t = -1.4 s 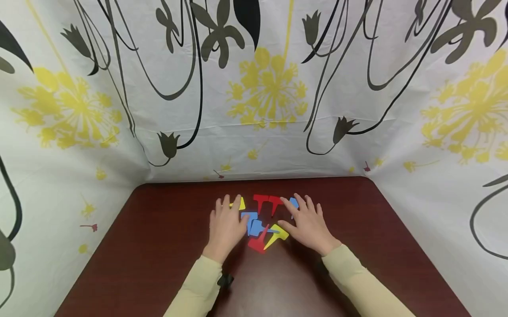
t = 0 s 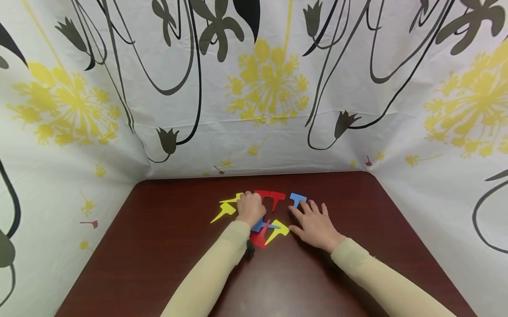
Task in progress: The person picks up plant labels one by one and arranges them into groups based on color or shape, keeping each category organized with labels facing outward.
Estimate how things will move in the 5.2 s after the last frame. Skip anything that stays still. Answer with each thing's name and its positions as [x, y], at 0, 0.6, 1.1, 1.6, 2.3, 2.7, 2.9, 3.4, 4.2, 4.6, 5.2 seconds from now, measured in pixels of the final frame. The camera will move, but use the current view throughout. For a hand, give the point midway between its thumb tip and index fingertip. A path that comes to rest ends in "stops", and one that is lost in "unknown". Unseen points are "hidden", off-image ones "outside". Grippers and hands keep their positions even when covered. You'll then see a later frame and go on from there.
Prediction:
red T-shaped plant label: [262, 195] [262, 195] [252, 193] [235, 194] [203, 208] [184, 218] [176, 226] [165, 235] stops
left hand: [266, 208] [264, 207] [252, 204] [234, 206] [198, 224] [180, 236] [171, 244] [161, 255] [160, 244] [166, 239] [164, 244]
right hand: [294, 218] [292, 217] [290, 211] [284, 207] [284, 206] [282, 206] [281, 206] [280, 208] stops

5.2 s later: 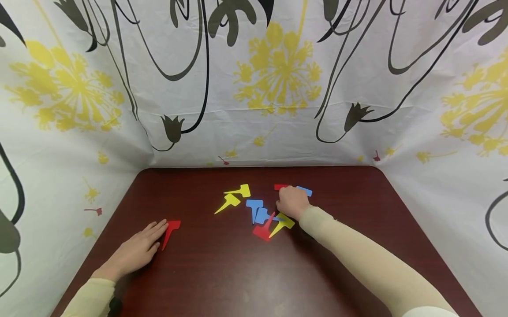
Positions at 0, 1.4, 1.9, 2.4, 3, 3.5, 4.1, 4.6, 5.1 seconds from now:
red T-shaped plant label: [280, 188] [245, 192] [221, 214] [209, 224] [194, 226] [191, 225] stops
right hand: [286, 206] [258, 209] [233, 227] [217, 242] [194, 246] [189, 248] [194, 238] stops

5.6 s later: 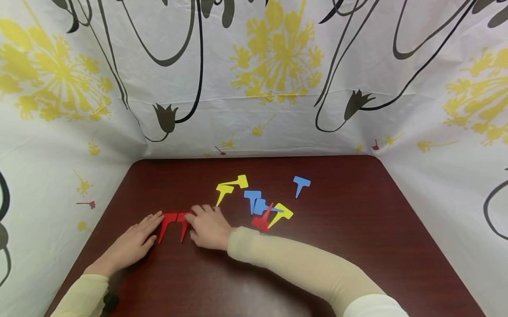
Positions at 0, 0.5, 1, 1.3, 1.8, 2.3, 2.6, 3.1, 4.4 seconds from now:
red T-shaped plant label: [262, 221] [262, 221] [262, 221] [262, 221] [261, 221] [261, 221] [259, 221] [247, 215] [208, 217]
right hand: [193, 225] [214, 203] [249, 201] [265, 207] [273, 210] [275, 212] [278, 211] [266, 206] [212, 236]

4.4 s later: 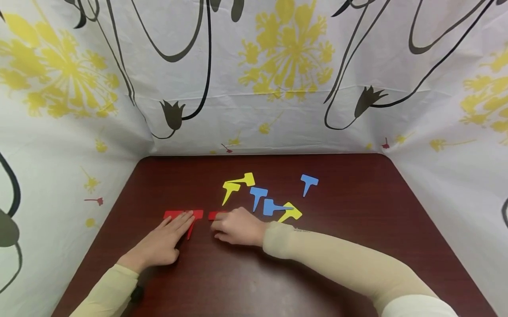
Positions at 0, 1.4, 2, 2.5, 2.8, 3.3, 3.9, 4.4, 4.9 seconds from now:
yellow T-shaped plant label: [230, 188] [230, 188] [230, 188] [230, 188] [230, 188] [231, 185] [234, 184] [229, 196] [235, 210]
left hand: [191, 232] [192, 232] [192, 232] [200, 227] unknown
right hand: [219, 234] [221, 224] [220, 223] [223, 217] [226, 206] [228, 204] [229, 201] [232, 205] [238, 227]

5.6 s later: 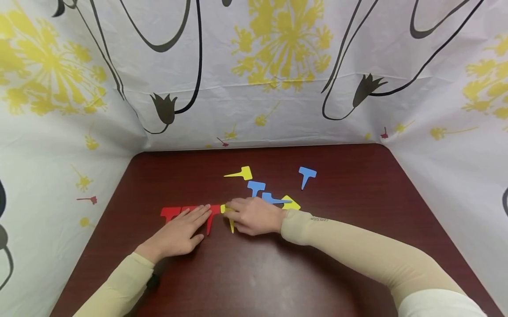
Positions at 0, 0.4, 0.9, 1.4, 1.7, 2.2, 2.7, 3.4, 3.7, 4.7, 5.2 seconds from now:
yellow T-shaped plant label: [244, 173] [244, 173] [244, 173] [244, 173] [232, 176] [227, 176] hidden hidden hidden [254, 209] [249, 210]
right hand: [234, 221] [234, 220] [234, 220] [236, 199] [238, 185] [230, 175] [227, 175] [230, 173] [238, 181] [258, 228] [254, 222]

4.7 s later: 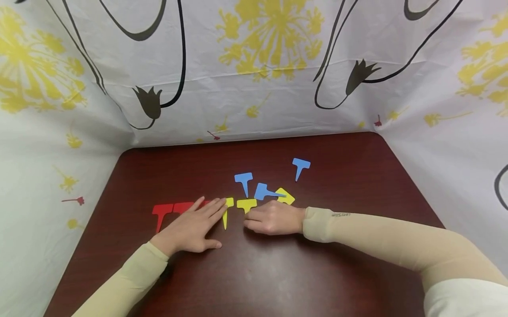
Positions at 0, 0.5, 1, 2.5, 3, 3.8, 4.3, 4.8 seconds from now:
yellow T-shaped plant label: [285, 197] [285, 197] [285, 197] [276, 189] [271, 194] [260, 203] stops
left hand: [230, 226] [229, 226] [229, 226] [247, 219] stops
right hand: [252, 223] [248, 218] [249, 213] [278, 204] [275, 193] [276, 210] [270, 212] [271, 210]

